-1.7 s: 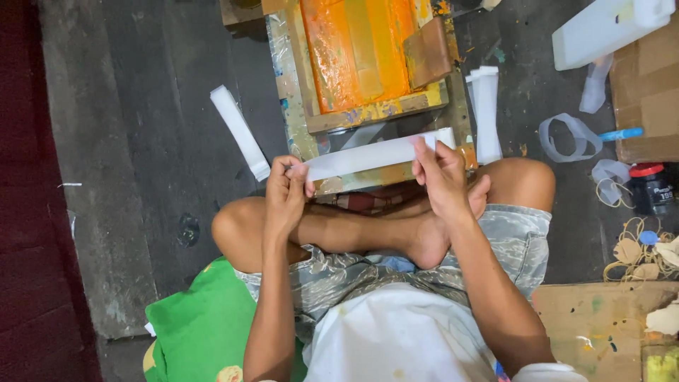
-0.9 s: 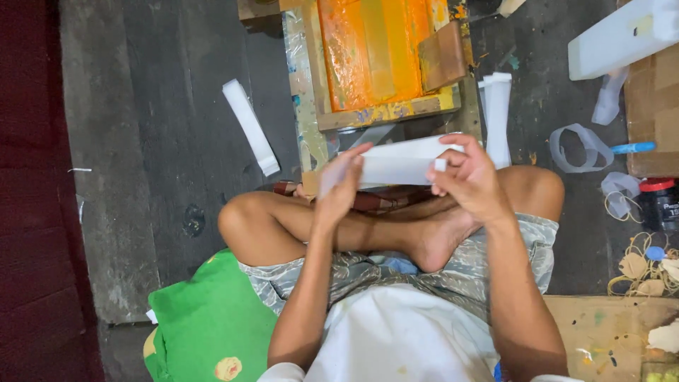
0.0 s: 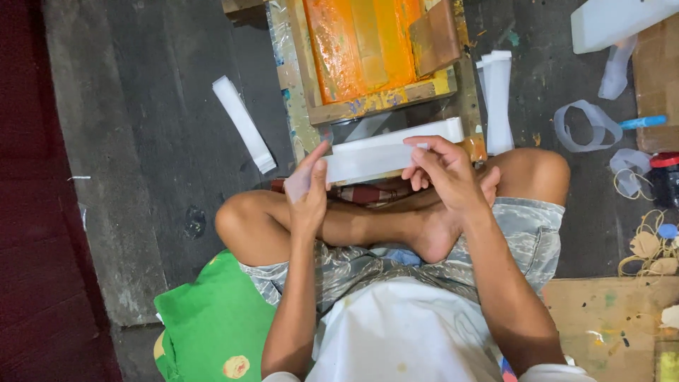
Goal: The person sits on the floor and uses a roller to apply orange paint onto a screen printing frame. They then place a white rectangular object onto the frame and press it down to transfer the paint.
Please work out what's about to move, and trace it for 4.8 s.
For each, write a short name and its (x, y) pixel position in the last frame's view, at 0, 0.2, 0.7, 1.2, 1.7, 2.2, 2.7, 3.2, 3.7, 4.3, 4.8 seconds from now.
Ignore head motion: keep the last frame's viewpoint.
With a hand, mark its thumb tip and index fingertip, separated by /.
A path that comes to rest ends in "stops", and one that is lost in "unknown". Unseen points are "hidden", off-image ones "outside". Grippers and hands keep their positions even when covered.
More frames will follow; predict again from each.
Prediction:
translucent white ribbon strip: (363, 163) (343, 170) (398, 156) (410, 127) (378, 130) (380, 79) (372, 65) (371, 63) (371, 64) (383, 113) hidden
stack of white ribbon strips: (398, 139) (398, 139) (398, 139) (398, 139) (398, 139) (398, 139) (398, 139) (398, 139) (398, 139) (398, 139) (387, 155)
wooden printing screen with orange paint: (369, 34) (369, 34) (369, 34) (369, 34) (361, 27) outside outside outside outside (364, 15) (369, 39)
left hand: (321, 160)/(325, 143) (361, 166)/(353, 139) (337, 156)/(345, 146) (335, 144)/(338, 127) (321, 128)/(304, 114) (285, 60)/(272, 52) (273, 37)/(260, 27) (273, 38)/(261, 27) (273, 39)/(261, 28) (318, 123)/(302, 109) (321, 132)/(297, 116)
right hand: (415, 153)/(406, 139) (416, 156)/(407, 146) (466, 147)/(458, 137) (474, 123)/(469, 115) (430, 154)/(415, 151) (388, 137)/(384, 110) (393, 132)/(388, 121) (399, 133)/(387, 118) (399, 135)/(385, 121) (421, 157)/(407, 145) (444, 143)/(431, 127)

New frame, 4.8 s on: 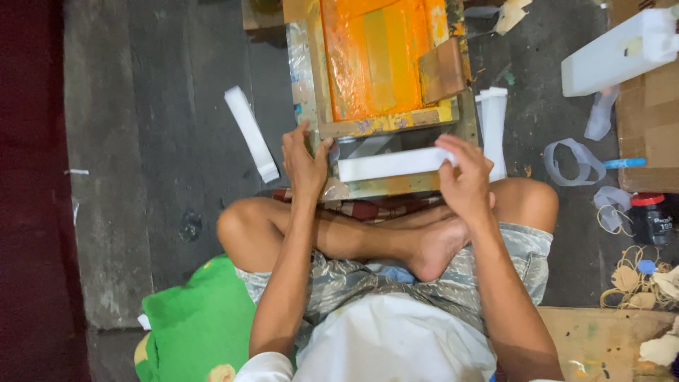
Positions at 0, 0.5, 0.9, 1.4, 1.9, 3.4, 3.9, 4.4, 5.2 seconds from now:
brown wooden squeegee: (441, 70) (441, 70) (441, 70) (441, 70) (441, 70) (441, 70) (441, 70) (441, 70) (413, 41)
left hand: (330, 142)/(307, 125) (362, 175)/(350, 145) (362, 176)/(353, 147) (358, 174)/(349, 146) (354, 179)/(350, 157) (341, 168)/(335, 155) (358, 183)/(362, 158) (356, 180)/(362, 155) (343, 55)/(345, 53)
right hand: (446, 161)/(435, 145) (454, 155)/(447, 138) (444, 170)/(439, 141) (455, 162)/(450, 130) (440, 163)/(436, 138) (447, 164)/(448, 148) (441, 176)/(427, 147) (440, 171)/(427, 145) (419, 50)/(418, 42)

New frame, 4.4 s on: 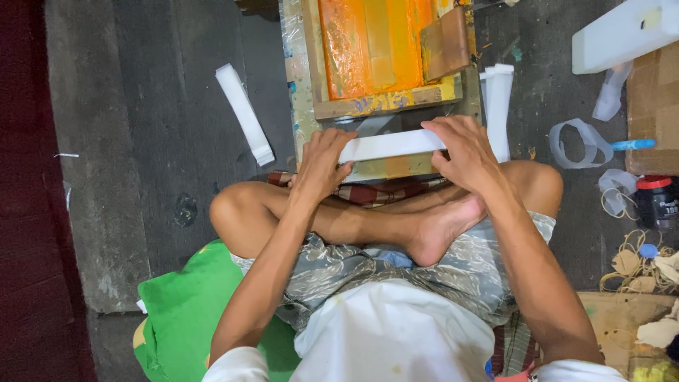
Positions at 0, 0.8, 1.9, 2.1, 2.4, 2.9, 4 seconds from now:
brown wooden squeegee: (446, 45) (411, 13) (379, 68) (378, 38) outside outside outside
left hand: (350, 163)/(356, 136) (336, 27)/(338, 25) (355, 82)/(353, 45) (360, 65)/(347, 20) (352, 3)/outside (346, 2)/outside (356, 25)/outside
right hand: (438, 154)/(424, 126) (417, 22)/(416, 12) (394, 78)/(397, 40) (396, 59)/(405, 12) outside outside (394, 9)/outside

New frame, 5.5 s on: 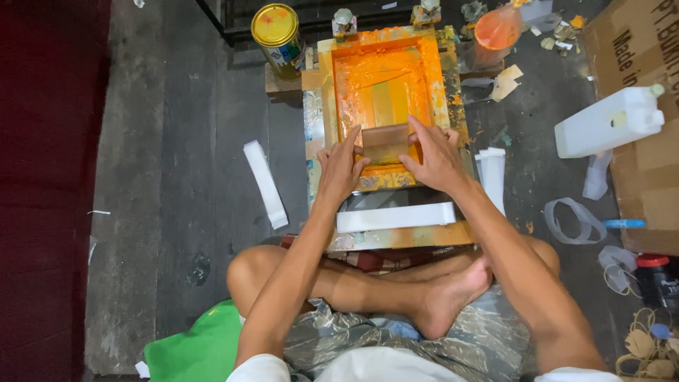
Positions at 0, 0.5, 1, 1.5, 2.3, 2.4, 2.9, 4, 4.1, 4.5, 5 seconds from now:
brown wooden squeegee: (385, 141) (383, 93) (384, 127) (390, 159) (383, 85) (381, 85) (382, 127) (383, 104) (383, 91) (382, 104) (386, 161)
left hand: (368, 159)/(358, 128) (355, 100)/(364, 87) (359, 134)/(364, 117) (370, 169)/(365, 146) (363, 100)/(358, 76) (361, 95)/(359, 79) (357, 132)/(360, 123) (366, 119)/(356, 87) (364, 103)/(356, 75) (354, 109)/(364, 98) (362, 172)/(365, 152)
right hand: (401, 156)/(408, 119) (401, 93)/(395, 83) (403, 124)/(399, 119) (405, 167)/(405, 137) (396, 95)/(404, 63) (395, 91)/(400, 72) (402, 132)/(400, 119) (399, 114)/(404, 79) (396, 102)/(403, 80) (399, 102)/(398, 94) (406, 169)/(403, 154)

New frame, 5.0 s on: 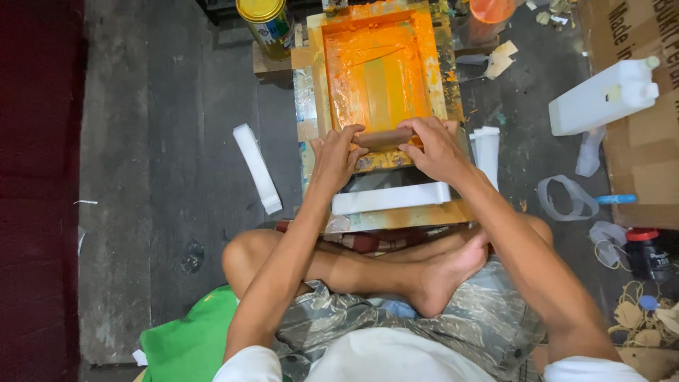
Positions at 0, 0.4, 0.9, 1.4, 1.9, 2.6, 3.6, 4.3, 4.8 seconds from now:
brown wooden squeegee: (383, 139) (381, 117) (378, 72) (379, 103) (384, 137) (377, 68) (383, 142) (376, 82) (375, 73)
left hand: (358, 151)/(361, 130) (364, 137)/(352, 104) (345, 80)/(361, 66) (354, 108)/(362, 98) (364, 152)/(361, 128) (355, 81)/(351, 56) (359, 154)/(357, 131) (356, 101)/(349, 69) (345, 79)/(353, 67)
right hand: (403, 146)/(400, 130) (400, 129)/(405, 97) (397, 72)/(396, 60) (398, 101)/(399, 94) (403, 146)/(401, 121) (392, 79)/(396, 53) (404, 148)/(403, 135) (393, 95)/(400, 57) (395, 73)/(391, 63)

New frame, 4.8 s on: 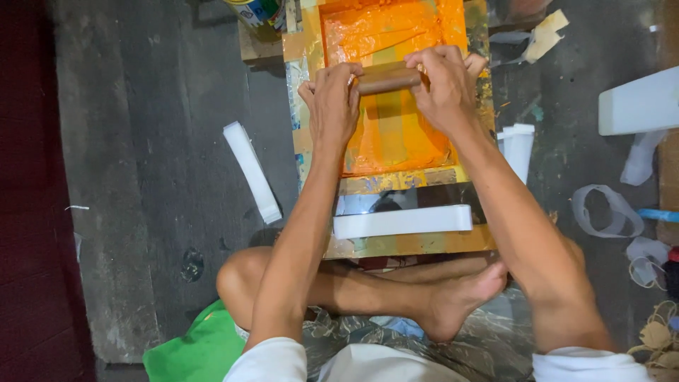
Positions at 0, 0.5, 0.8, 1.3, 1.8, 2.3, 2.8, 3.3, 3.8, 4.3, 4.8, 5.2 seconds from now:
brown wooden squeegee: (388, 79) (389, 164) (394, 167) (388, 107) (387, 81) (391, 155) (393, 155) (388, 87) (385, 96) (392, 174) (387, 139) (384, 79)
left hand: (350, 86)/(360, 73) (358, 166)/(361, 151) (368, 179)/(361, 153) (362, 129)/(354, 92) (349, 85)/(357, 76) (357, 156)/(360, 150) (367, 175)/(359, 143) (360, 106)/(352, 75) (346, 105)/(360, 93) (366, 182)/(365, 171) (366, 160)/(350, 124) (359, 92)/(353, 75)
right hand: (414, 76)/(409, 65) (421, 161)/(417, 160) (418, 178)/(417, 152) (410, 123)/(419, 77) (412, 77)/(406, 67) (422, 149)/(420, 156) (415, 174)/(424, 133) (409, 104)/(418, 57) (409, 94)/(407, 83) (420, 185)/(418, 169) (409, 155)/(419, 112) (406, 87)/(415, 65)

